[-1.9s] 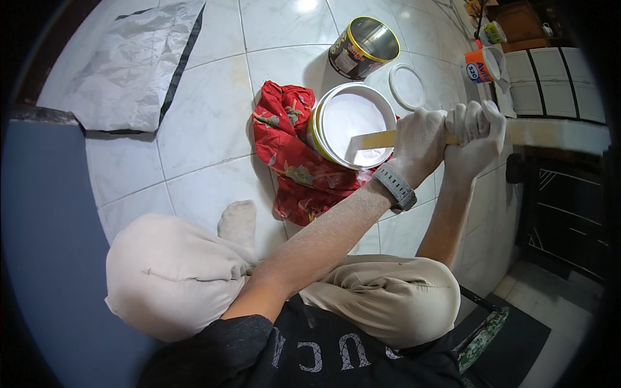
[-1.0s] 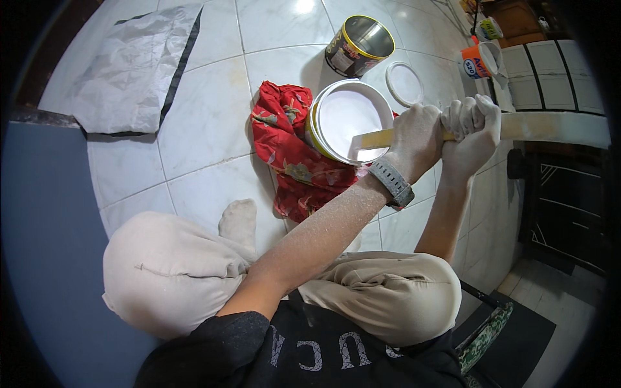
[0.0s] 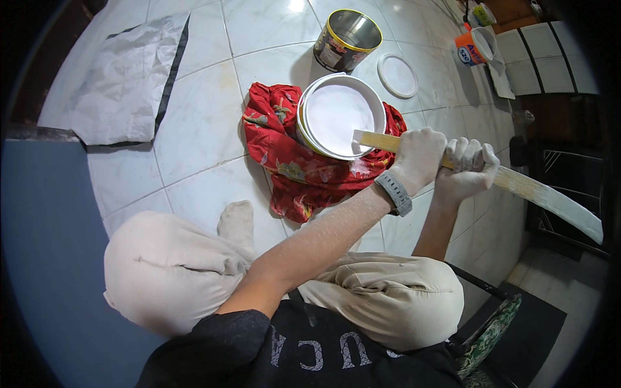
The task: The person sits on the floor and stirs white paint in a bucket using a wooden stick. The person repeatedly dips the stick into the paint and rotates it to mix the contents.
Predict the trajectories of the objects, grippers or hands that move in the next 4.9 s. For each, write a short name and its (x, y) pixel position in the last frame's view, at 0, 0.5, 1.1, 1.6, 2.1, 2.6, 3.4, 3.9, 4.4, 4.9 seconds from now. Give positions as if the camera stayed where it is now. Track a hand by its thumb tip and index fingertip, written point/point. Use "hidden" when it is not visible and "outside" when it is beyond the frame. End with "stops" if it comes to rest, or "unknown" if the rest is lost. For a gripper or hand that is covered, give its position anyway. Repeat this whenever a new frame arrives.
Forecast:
long wooden stirring stick: (390, 143) (423, 150) (416, 140) (410, 153) (417, 134) (398, 151) (395, 134) (411, 146) (401, 129) (406, 148)
left hand: (434, 151)/(433, 151) (476, 177)/(474, 175) (467, 166)/(466, 164) (462, 167)/(459, 167) (472, 165)/(470, 163) (445, 158)/(443, 158) (449, 150)/(446, 144) (469, 161)/(465, 160) (451, 151)/(450, 147) (459, 161)/(457, 161)
right hand: (487, 147)/(478, 168) (532, 195)/(516, 210) (510, 178)/(497, 193) (518, 170)/(506, 189) (520, 184)/(505, 197) (503, 153)/(492, 174) (488, 136)/(481, 156) (529, 169)/(515, 187) (495, 144)/(486, 163) (520, 164)/(507, 184)

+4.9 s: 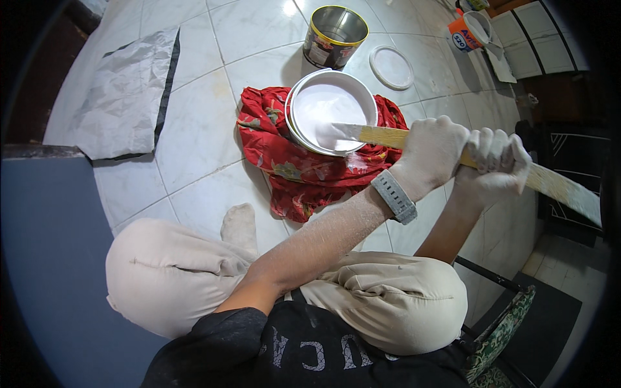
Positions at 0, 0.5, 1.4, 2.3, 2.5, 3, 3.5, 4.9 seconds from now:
long wooden stirring stick: (396, 138) (393, 117) (409, 122) (398, 136) (407, 125) (381, 132) (401, 126) (386, 121)
left hand: (456, 148)/(453, 147) (450, 139)/(449, 137) (474, 148)/(474, 147) (457, 146)/(456, 147) (470, 151)/(468, 147) (437, 138)/(431, 134) (464, 147)/(462, 147) (441, 138)/(438, 136)
right hand: (519, 144)/(507, 167) (497, 133)/(489, 154) (539, 169)/(522, 187) (524, 149)/(511, 171) (535, 166)/(519, 185) (485, 115)/(478, 139) (528, 160)/(514, 178) (485, 129)/(478, 151)

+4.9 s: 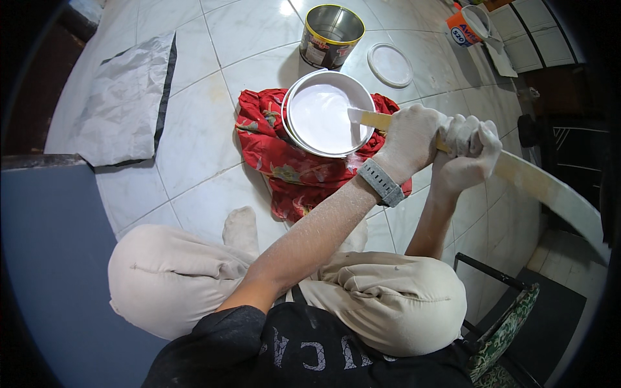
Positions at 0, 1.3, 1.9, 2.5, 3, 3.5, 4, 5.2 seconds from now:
long wooden stirring stick: (383, 121) (378, 140) (378, 113) (389, 138) (380, 118) (381, 134) (384, 113) (373, 127)
left hand: (440, 137)/(437, 135) (436, 138)/(431, 139) (445, 129)/(442, 127) (452, 143)/(451, 140) (444, 133)/(441, 129) (442, 136)/(439, 136) (452, 132)/(447, 130) (435, 134)/(431, 128)
right hand: (484, 127)/(477, 150) (489, 119)/(482, 145) (485, 119)/(478, 144) (518, 132)/(509, 159) (480, 117)/(476, 143) (500, 121)/(493, 148) (490, 124)/(484, 150) (471, 105)/(469, 135)

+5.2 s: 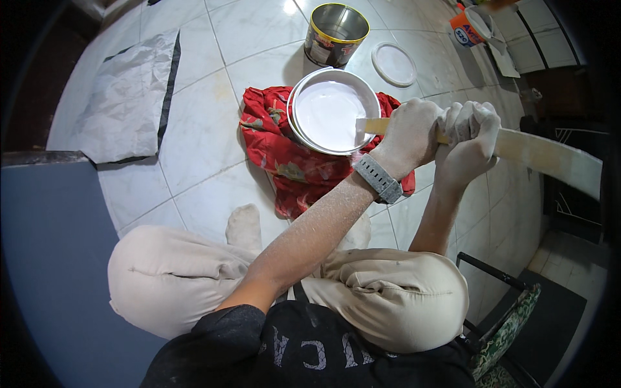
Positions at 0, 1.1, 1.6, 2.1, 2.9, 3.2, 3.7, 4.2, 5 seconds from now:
long wooden stirring stick: (380, 126) (380, 134) (402, 117) (378, 128) (392, 114) (380, 134) (399, 115) (381, 128) (388, 114)
left hand: (441, 134)/(437, 128) (438, 132)/(435, 128) (469, 139)/(464, 140) (440, 130)/(434, 125) (459, 135)/(453, 131) (438, 131)/(433, 128) (468, 138)/(464, 137) (438, 132)/(435, 128) (447, 131)/(444, 130)
right hand: (478, 106)/(476, 136) (482, 103)/(480, 133) (529, 154)/(516, 177) (478, 99)/(477, 130) (495, 118)/(488, 145) (483, 103)/(480, 131) (525, 148)/(512, 168) (482, 106)/(479, 134) (491, 125)/(484, 147)

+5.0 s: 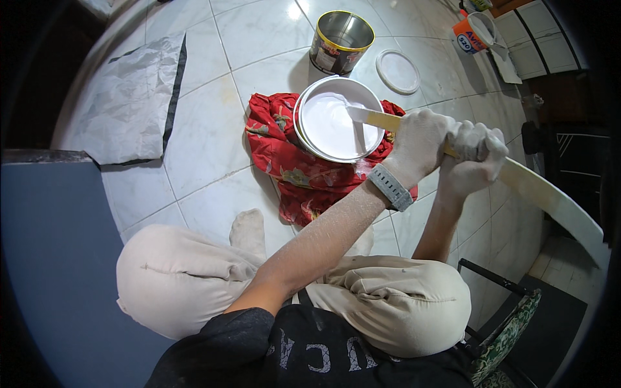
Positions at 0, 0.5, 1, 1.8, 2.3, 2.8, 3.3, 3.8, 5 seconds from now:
long wooden stirring stick: (392, 122) (399, 147) (431, 140) (392, 143) (426, 137) (389, 141) (428, 147) (393, 130) (397, 126)
left hand: (449, 139)/(446, 138) (454, 152)/(453, 152) (506, 177)/(501, 174) (447, 146)/(444, 145) (498, 170)/(496, 166) (442, 146)/(440, 143) (493, 170)/(493, 168) (452, 143)/(452, 142) (460, 144)/(457, 142)
right hand: (492, 133)/(485, 155) (516, 143)/(506, 169) (562, 217)/(543, 228) (498, 131)/(492, 156) (554, 197)/(537, 209) (489, 127)/(484, 151) (557, 186)/(541, 205) (491, 135)/(484, 156) (497, 141)/(489, 161)

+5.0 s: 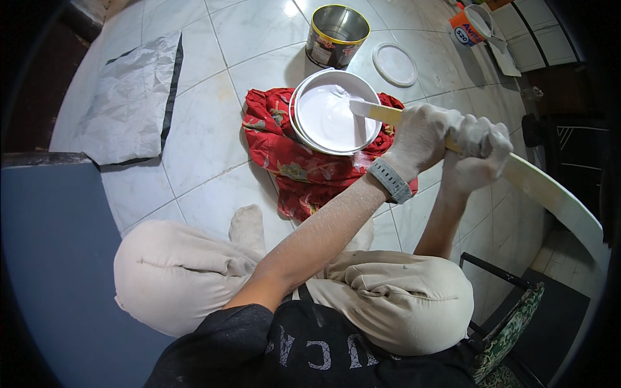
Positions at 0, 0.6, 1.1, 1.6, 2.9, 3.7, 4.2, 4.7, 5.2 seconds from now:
long wooden stirring stick: (393, 116) (401, 140) (396, 114) (390, 138) (408, 133) (380, 136) (409, 125) (382, 128) (389, 121)
left hand: (458, 134)/(455, 132) (462, 146)/(460, 147) (461, 134)/(459, 132) (443, 142)/(441, 142) (473, 150)/(472, 148) (436, 137)/(430, 134) (476, 150)/(472, 145) (444, 131)/(439, 125) (449, 132)/(445, 134)
right hand: (495, 129)/(488, 150) (525, 140)/(514, 166) (501, 129)/(494, 151) (499, 126)/(492, 152) (538, 155)/(523, 179) (481, 111)/(477, 139) (533, 159)/(518, 179) (480, 101)/(477, 131) (500, 134)/(490, 156)

